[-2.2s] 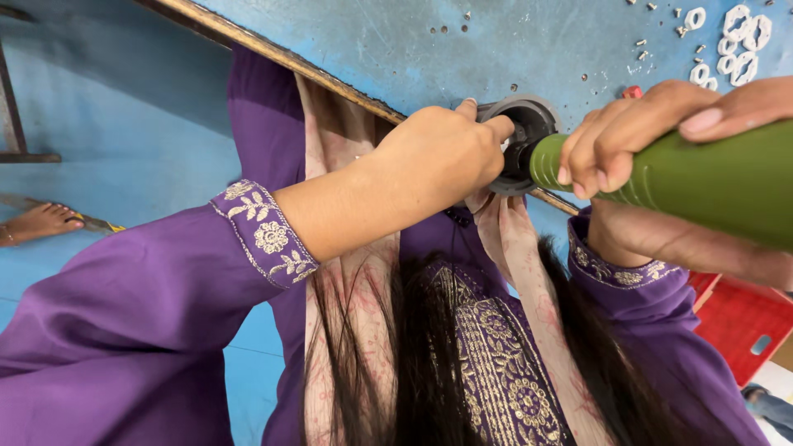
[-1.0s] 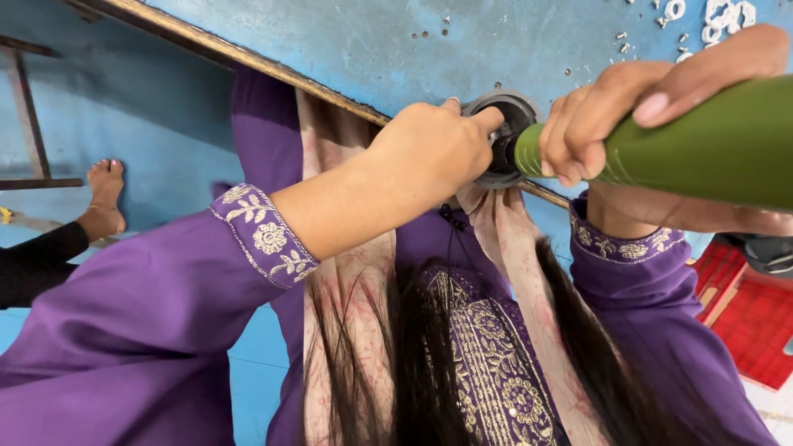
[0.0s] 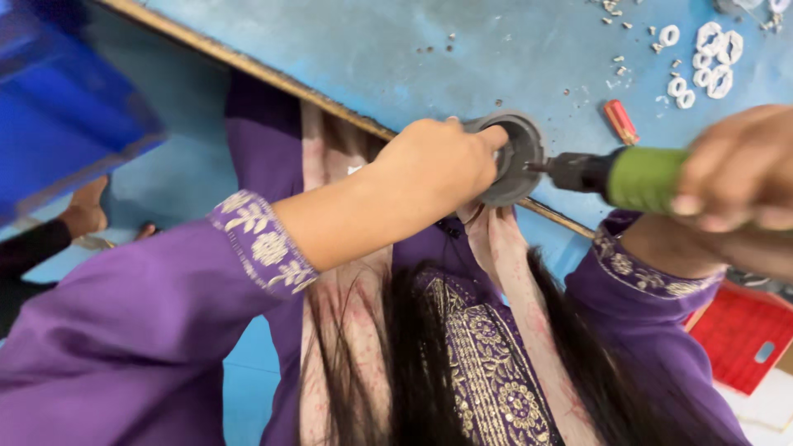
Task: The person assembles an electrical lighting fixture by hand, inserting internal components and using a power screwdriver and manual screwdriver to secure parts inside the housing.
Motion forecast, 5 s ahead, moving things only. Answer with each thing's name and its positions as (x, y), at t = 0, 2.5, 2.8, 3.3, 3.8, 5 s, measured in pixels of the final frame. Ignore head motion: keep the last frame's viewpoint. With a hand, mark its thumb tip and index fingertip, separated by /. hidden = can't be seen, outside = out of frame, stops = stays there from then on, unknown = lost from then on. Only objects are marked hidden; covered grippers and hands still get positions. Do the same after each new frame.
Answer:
grey ribbed round lamp housing: (502, 157) (502, 157) (513, 156) (521, 162) (513, 159) (513, 156)
green power screwdriver: (675, 182) (654, 218) (676, 222) (707, 215) (669, 163) (676, 177)
left hand: (463, 170)/(462, 162) (467, 165)/(469, 151) (475, 166)/(494, 150) (512, 195)/(507, 146) (508, 191)/(494, 146) (509, 190)/(490, 148)
right hand: outside/(758, 202) (680, 232)/(684, 246) (697, 234)/(718, 244) (716, 240)/(781, 227) (698, 199)/(757, 114) outside/(737, 145)

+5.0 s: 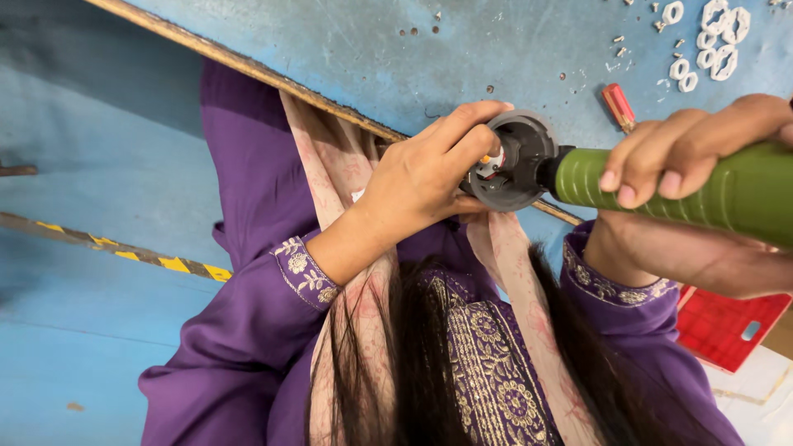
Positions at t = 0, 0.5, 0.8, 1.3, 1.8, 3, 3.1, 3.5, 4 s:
grey ribbed round lamp housing: (508, 161) (508, 159) (510, 162) (506, 158) (508, 158) (502, 159) (511, 112) (527, 49) (540, 45)
green power screwdriver: (675, 186) (672, 182) (664, 199) (661, 178) (666, 177) hidden hidden outside outside
left hand: (503, 196)/(485, 153) (504, 194)/(486, 149) (504, 196)/(489, 154) (499, 196)/(487, 151) (502, 195)/(486, 150) (504, 174)/(495, 107) (495, 92)/(514, 103) (471, 18)/(537, 52) (546, 60)/outside
right hand: outside/(739, 155) outside/(768, 125) outside/(744, 189) (791, 296)/(693, 148) outside/(703, 165) unknown

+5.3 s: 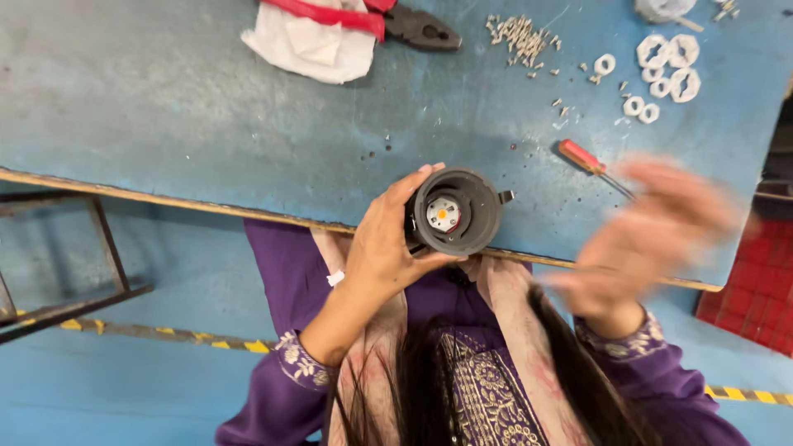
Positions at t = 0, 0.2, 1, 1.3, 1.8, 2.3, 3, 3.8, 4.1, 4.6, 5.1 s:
grey ribbed round lamp housing: (456, 213) (453, 216) (444, 238) (445, 242) (444, 236) (446, 229) (444, 229) (443, 229) (442, 231) (434, 235) (430, 224)
left hand: (464, 255)/(425, 167) (437, 277)/(407, 194) (404, 244)/(410, 241) (412, 268)/(413, 258) (418, 262)/(420, 248) (410, 252)/(410, 234) (408, 253)/(409, 243) (414, 246)/(409, 225) (419, 246)/(407, 235) (409, 259)/(409, 242) (411, 260)/(407, 246)
right hand: (497, 267)/(557, 190) (472, 281)/(512, 199) (424, 269)/(467, 210) (425, 272)/(465, 218) (457, 266)/(449, 223) (453, 259)/(449, 220) (465, 268)/(443, 223) (467, 249)/(454, 218) (472, 248)/(452, 235) (474, 248)/(447, 240) (473, 250)/(459, 232)

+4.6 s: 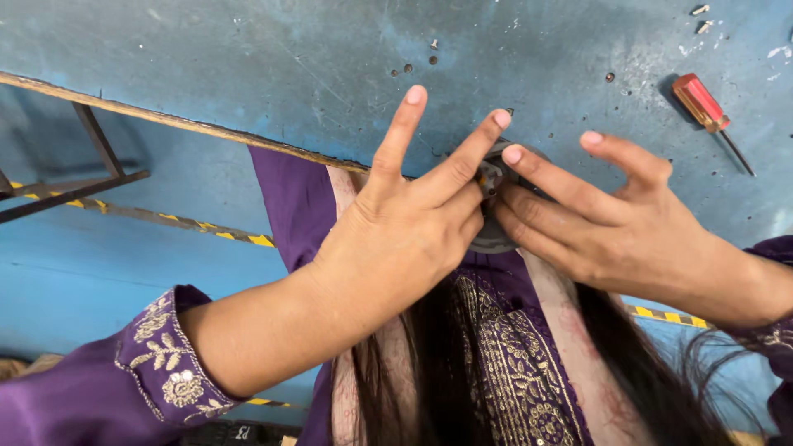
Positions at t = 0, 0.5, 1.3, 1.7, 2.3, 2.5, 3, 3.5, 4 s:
left hand: (453, 223)/(456, 199) (457, 226)/(453, 206) (457, 226)/(465, 193) (457, 234)/(460, 204) (462, 235)/(463, 211) (460, 235)/(463, 214) (460, 234)/(459, 214) stops
right hand: (539, 214)/(504, 198) (538, 219)/(526, 195) (510, 218)/(510, 167) (515, 229)/(510, 165) (505, 224)/(501, 165) (511, 218)/(506, 174) (532, 225)/(504, 174) (531, 235)/(503, 180) (504, 268)/(493, 218)

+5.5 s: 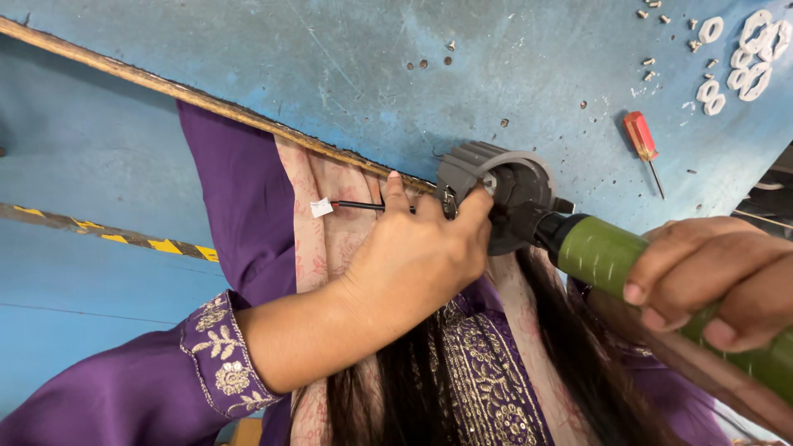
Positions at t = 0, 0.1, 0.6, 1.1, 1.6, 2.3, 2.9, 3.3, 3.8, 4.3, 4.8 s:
grey ribbed round lamp housing: (498, 196) (499, 195) (496, 191) (497, 188) (496, 195) (507, 207) (517, 205) (509, 203) (503, 203) (484, 215) (485, 192)
green power screwdriver: (669, 291) (666, 292) (646, 281) (630, 282) (723, 285) hidden hidden hidden hidden hidden hidden
left hand: (468, 235)/(456, 216) (466, 236)/(458, 213) (471, 242)/(455, 212) (475, 248)/(458, 228) (468, 242)/(456, 226) (468, 226)/(508, 175) (495, 196)/(533, 162) (482, 232)/(515, 190) (418, 94)/(425, 80) (444, 78)/(440, 71) (505, 187)/(515, 171)
right hand: (712, 358)/(721, 332) (711, 339)/(718, 326) (683, 322)/(674, 313) (643, 342)/(659, 322) (687, 352)/(697, 319) (526, 251)/(556, 208) (506, 228)/(518, 197) (504, 224)/(510, 193) (507, 234)/(505, 197) (505, 227)/(503, 207) (503, 212)/(508, 200)

